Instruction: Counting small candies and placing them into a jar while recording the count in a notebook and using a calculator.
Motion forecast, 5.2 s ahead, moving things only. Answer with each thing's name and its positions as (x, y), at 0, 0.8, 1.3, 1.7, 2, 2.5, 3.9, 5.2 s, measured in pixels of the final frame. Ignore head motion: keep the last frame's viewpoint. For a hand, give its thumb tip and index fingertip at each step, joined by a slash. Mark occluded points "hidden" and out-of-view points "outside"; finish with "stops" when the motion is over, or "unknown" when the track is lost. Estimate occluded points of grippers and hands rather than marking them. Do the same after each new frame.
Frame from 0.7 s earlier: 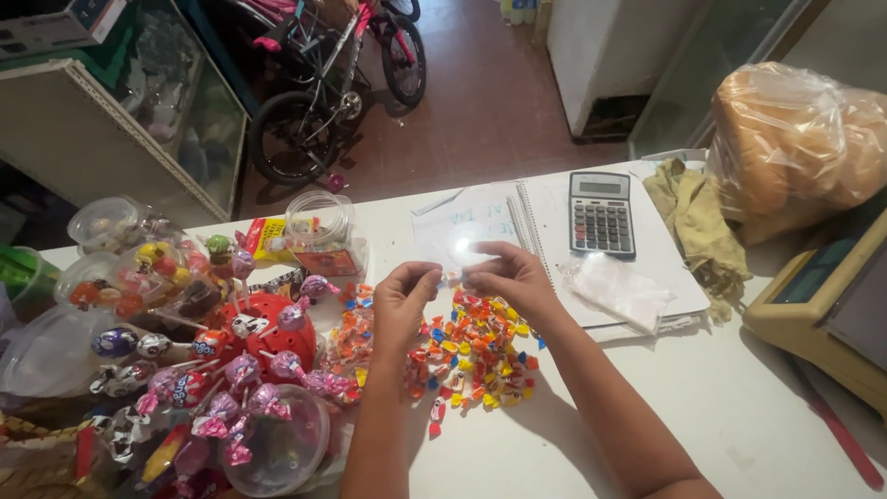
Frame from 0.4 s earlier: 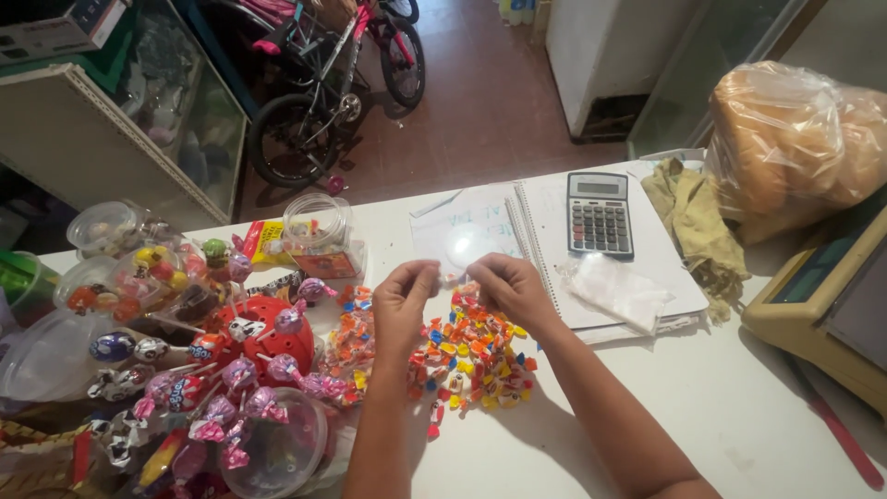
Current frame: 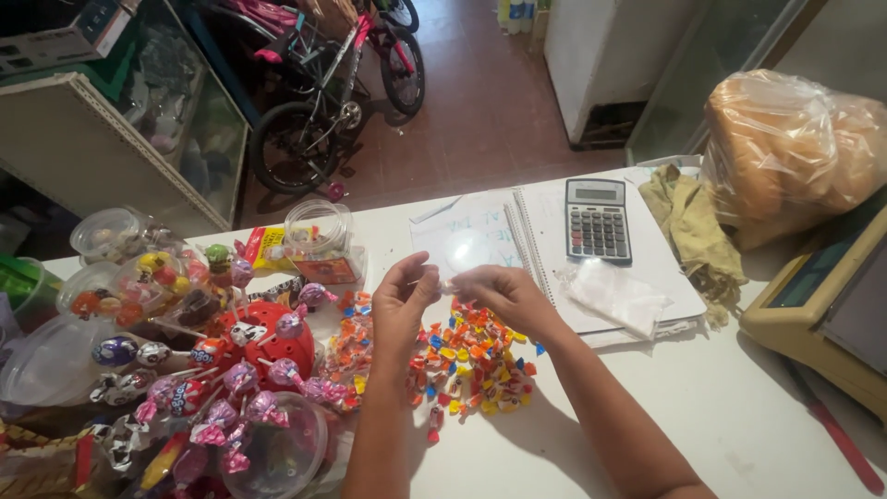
small clear plastic bag: (446, 280) (461, 275) (457, 276) (465, 274) (455, 281) (452, 287) (438, 289) (446, 288)
left hand: (438, 270)/(429, 256) (443, 273)/(446, 306) (438, 271)/(448, 290) (455, 282)/(448, 286) (445, 285)/(436, 291) (454, 290)/(455, 288) (419, 289)/(424, 282) (443, 302)/(449, 282)
right hand: (465, 286)/(451, 288) (485, 266)/(484, 299) (473, 281)/(469, 273) (477, 267)/(475, 268) (472, 275)/(482, 251) (452, 296)/(448, 288) (469, 326)/(472, 311) (453, 298)/(445, 284)

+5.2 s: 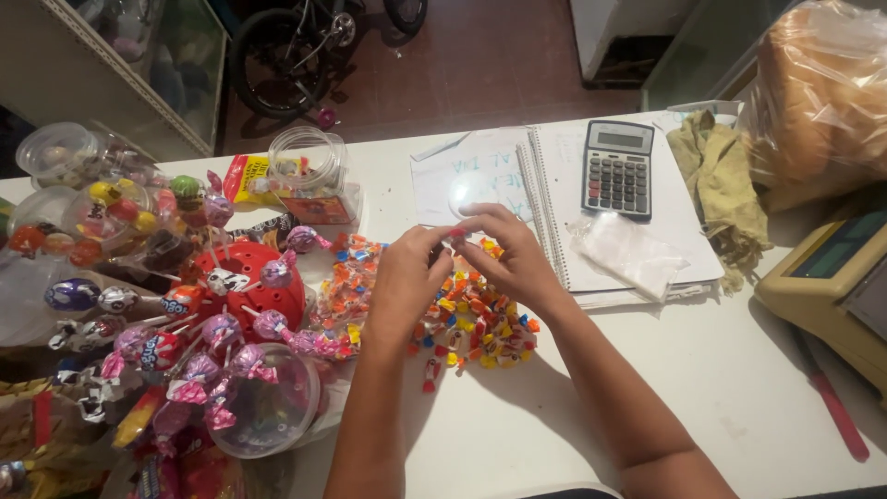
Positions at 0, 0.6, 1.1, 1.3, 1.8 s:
yellow-ended wrapped candy: hidden hidden (503, 230) (481, 221) (483, 228)
right hand: (460, 247)/(452, 231) (490, 262)/(490, 257) (496, 233)/(494, 232) (485, 220)/(478, 219) (477, 227)/(467, 219)

